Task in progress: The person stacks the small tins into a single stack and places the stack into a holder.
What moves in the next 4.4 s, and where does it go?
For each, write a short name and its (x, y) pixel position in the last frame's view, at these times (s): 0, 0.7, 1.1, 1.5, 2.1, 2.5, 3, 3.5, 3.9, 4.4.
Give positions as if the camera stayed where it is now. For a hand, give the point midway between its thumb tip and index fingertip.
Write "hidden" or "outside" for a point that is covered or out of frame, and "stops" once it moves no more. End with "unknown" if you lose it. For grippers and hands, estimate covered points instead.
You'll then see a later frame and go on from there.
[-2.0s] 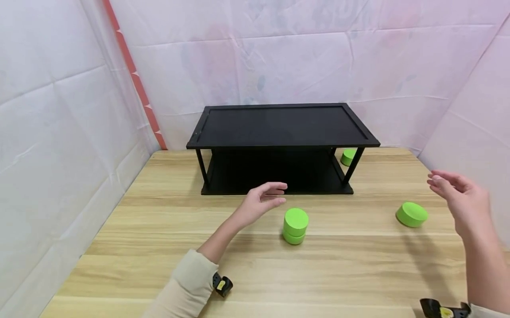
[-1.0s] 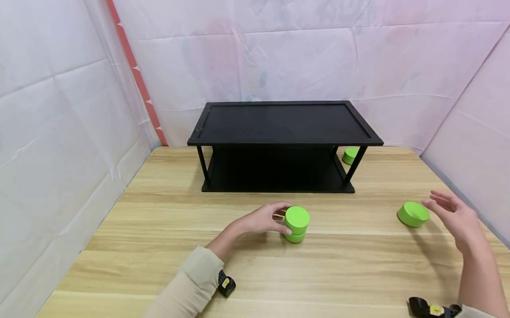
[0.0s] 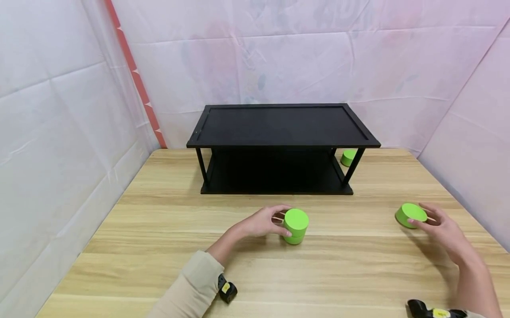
small round green tin: (411, 215) (410, 215) (410, 215) (411, 215) (411, 215) (410, 215) (408, 211) (407, 208) (404, 205) (400, 203)
right hand: (423, 211) (421, 213) (420, 213) (419, 213) (419, 214) (419, 213) (420, 210) (418, 207) (416, 205) (413, 202)

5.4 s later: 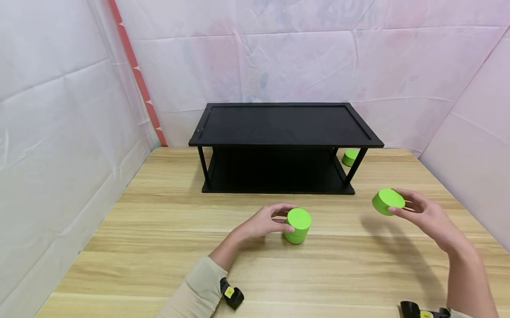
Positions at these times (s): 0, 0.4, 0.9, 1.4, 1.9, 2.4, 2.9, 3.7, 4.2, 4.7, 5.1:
small round green tin: (388, 201) (383, 201) (377, 199) (372, 199) (367, 198) (360, 199) (352, 201) (341, 201) (332, 202) (324, 202) (319, 203)
right hand: (402, 202) (395, 200) (389, 199) (384, 199) (378, 199) (369, 199) (362, 200) (349, 200) (340, 201) (332, 202) (326, 203)

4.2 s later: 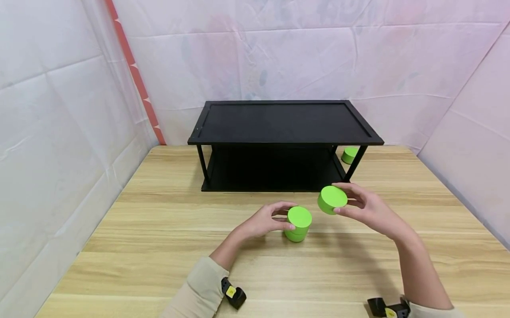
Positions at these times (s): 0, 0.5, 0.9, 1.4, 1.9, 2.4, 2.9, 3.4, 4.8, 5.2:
small round green tin: (332, 200) (325, 201) (319, 201) (312, 204) (307, 207) (304, 210) stops
right hand: (340, 199) (333, 200) (327, 201) (319, 204) (314, 206) (310, 210) (309, 211) (309, 211) (337, 200) (361, 190)

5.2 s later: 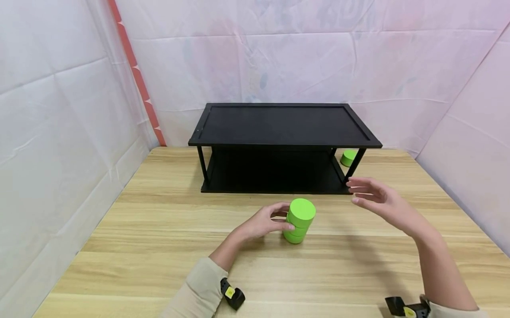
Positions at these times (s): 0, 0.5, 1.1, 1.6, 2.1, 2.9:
right hand: (360, 191) (378, 185) (388, 181) (401, 164) (385, 157) (371, 158)

